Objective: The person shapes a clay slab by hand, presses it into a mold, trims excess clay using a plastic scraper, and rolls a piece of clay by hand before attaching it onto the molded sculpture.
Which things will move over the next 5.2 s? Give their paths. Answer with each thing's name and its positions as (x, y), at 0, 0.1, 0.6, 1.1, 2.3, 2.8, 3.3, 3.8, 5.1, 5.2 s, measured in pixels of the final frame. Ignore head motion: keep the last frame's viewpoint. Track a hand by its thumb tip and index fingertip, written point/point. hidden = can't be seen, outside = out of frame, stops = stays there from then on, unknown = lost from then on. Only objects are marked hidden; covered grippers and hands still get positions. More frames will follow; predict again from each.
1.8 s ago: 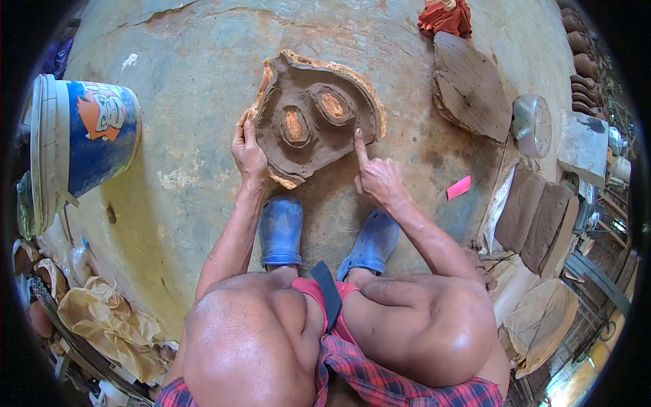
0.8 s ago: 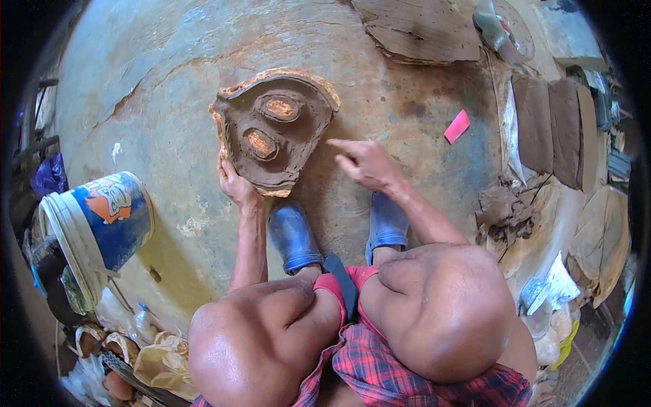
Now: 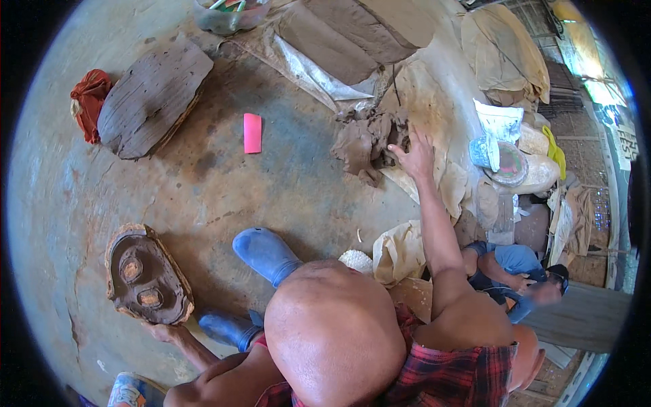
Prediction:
clay-lined mold with two oval bumps: (145, 277) (145, 281) (151, 272) (150, 263) (152, 264) (154, 268) stops
small piece of clay: hidden hidden hidden (187, 228) (171, 273) (178, 246) (174, 244) (165, 237) (150, 217) (150, 217)
left hand: (139, 312)/(138, 305) (139, 315)/(139, 307) (145, 324)/(146, 315) (129, 309)/(135, 298) (145, 312)/(152, 304) (165, 315)/(173, 309) stops
right hand: (397, 144)/(415, 126) (390, 142)/(405, 123) (405, 130)/(414, 128) (195, 243)/(182, 229) (171, 257)/(157, 251) (181, 269)/(195, 245) (176, 263)/(186, 239) (164, 262)/(168, 232) (145, 239)/(145, 218) (144, 237)/(147, 218)

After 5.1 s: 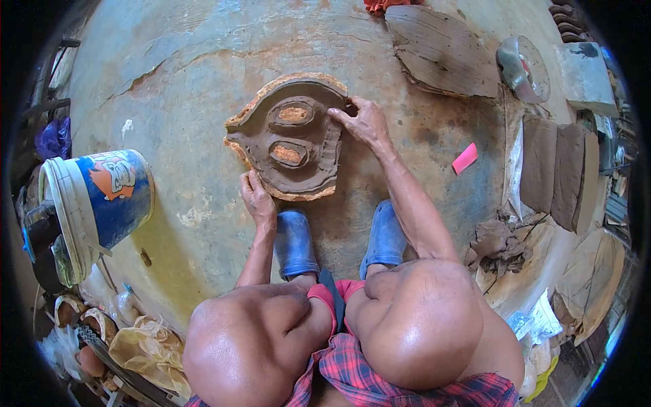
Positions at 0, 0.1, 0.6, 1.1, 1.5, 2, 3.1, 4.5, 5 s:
clay-lined mold with two oval bumps: (290, 135) (290, 135) (291, 136) (293, 137) (291, 135) (290, 136) (286, 135) (290, 123) (289, 118)
pink plastic scraper: (464, 158) (464, 158) (464, 158) (464, 158) (464, 158) (464, 158) (464, 158) (228, 128) (230, 142)
left hand: (251, 172)/(259, 177) (250, 171)/(259, 176) (250, 174)/(261, 173) (262, 179)/(275, 173) (259, 178)/(272, 173) (259, 178)/(272, 172) (242, 169)/(258, 168) (312, 183)/(294, 179) (322, 180)/(312, 175)
right hand: (329, 114)/(340, 102) (329, 111)/(341, 104) (347, 102)/(357, 90) (360, 151)/(330, 121) (357, 179)/(317, 164) (353, 186)/(316, 170) (420, 132)/(429, 139) (241, 128)/(225, 115) (242, 137)/(239, 133)

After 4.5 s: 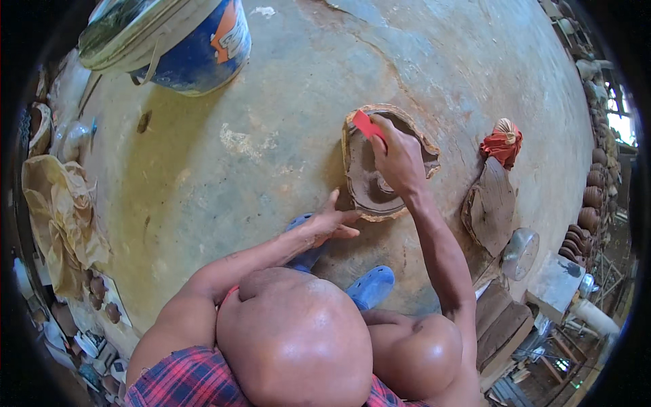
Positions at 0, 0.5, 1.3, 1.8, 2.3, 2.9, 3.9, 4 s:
clay-lined mold with two oval bumps: (387, 163) (388, 159) (389, 160) (389, 160) (389, 160) (389, 160) (373, 157) (373, 157)
pink plastic scraper: (367, 126) (340, 128) (357, 202) (430, 231) (418, 238) (424, 242) stops
thin scrap of clay: hidden hidden (344, 199) (320, 186) (320, 166) (435, 186) hidden hidden
left hand: (358, 214)/(332, 194) (367, 218)/(345, 203) (352, 208)/(358, 199) (330, 194)/(324, 187) (325, 174)/(316, 160) (424, 193)/(429, 177) (364, 95)/(355, 94) (363, 95)/(355, 95)
right hand: (375, 137)/(375, 116) (352, 136)/(351, 130) (367, 208)/(366, 196) (435, 236)/(440, 233) (429, 235)/(435, 232) (449, 184)/(442, 171) (463, 361)/(461, 365) (453, 363)/(452, 368)

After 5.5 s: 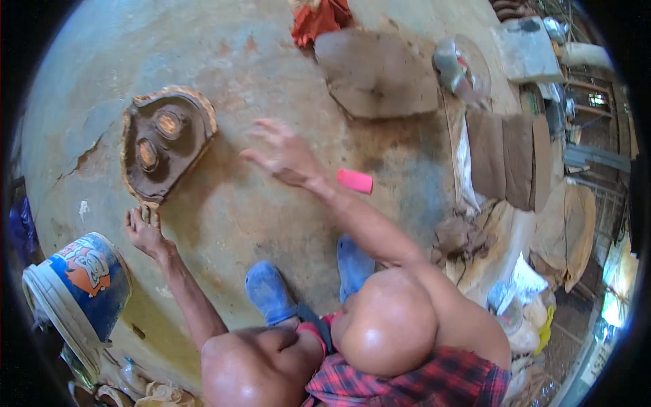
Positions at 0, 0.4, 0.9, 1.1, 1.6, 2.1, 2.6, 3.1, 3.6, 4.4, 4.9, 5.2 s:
pink plastic scraper: (355, 180) (357, 186) (410, 179) (427, 177) stops
large clay slab with its mold: (376, 74) (376, 74) (376, 74) (372, 77) (367, 141) (356, 170) (374, 176) (367, 173) (367, 172) (367, 172) (380, 172) (385, 173)
left hand: (135, 209)/(136, 205) (225, 145)/(211, 121) (322, 83)/(286, 72) (322, 64)/(305, 63) (298, 137)/(297, 138) (291, 140)/(301, 143) (350, 152)/(346, 127) (340, 141)/(335, 123) (341, 138)/(339, 118) (319, 166)/(300, 136) (334, 170)/(318, 139) (331, 169)/(317, 136)
right hand: (251, 157)/(254, 133) (355, 197)/(355, 181) (430, 105)/(436, 105) (423, 86)/(426, 87) (424, 162)/(418, 152) (406, 136)/(394, 140) (401, 157)/(412, 129) (396, 143)/(398, 127) (397, 138)/(397, 125) (392, 183)/(399, 127) unknown

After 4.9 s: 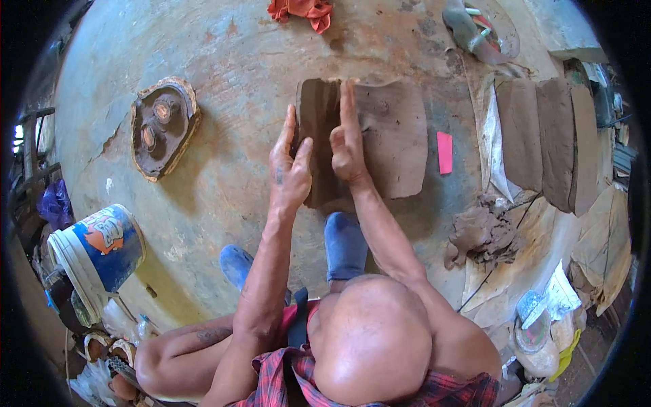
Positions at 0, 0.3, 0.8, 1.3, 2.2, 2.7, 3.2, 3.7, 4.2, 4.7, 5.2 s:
left hand: (309, 140)/(291, 107) (307, 139)/(291, 105) (305, 141)/(290, 108) (298, 141)/(285, 110) (268, 133)/(281, 116) (268, 157)/(285, 140) (259, 155)/(279, 136) (250, 154)/(274, 129) (246, 141)/(275, 119) (253, 147)/(275, 127) (258, 142)/(278, 123)

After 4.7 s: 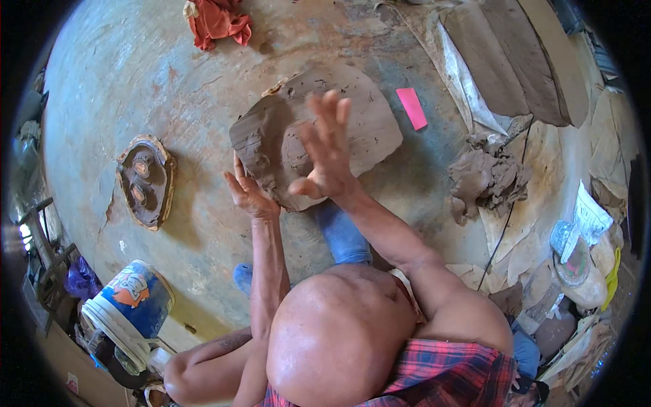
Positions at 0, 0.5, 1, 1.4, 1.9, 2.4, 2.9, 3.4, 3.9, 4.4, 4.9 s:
left hand: (223, 171)/(241, 145) (224, 166)/(241, 141) (223, 152)/(243, 132) (224, 146)/(245, 126) (225, 147)/(246, 127) (231, 163)/(252, 142) (236, 172)/(251, 153) (250, 159)/(259, 143) (249, 163)/(255, 145) (270, 153)/(251, 149) (305, 179)/(294, 178)
right hand: (292, 191)/(292, 124) (351, 110)/(353, 66) (337, 73)/(307, 76) (301, 75)/(281, 93) (329, 88)/(310, 90) (354, 108)/(350, 84) (321, 106)/(331, 92) (245, 93)/(239, 58) (240, 93)/(237, 50) (352, 63)/(380, 37) (373, 138)/(421, 105)

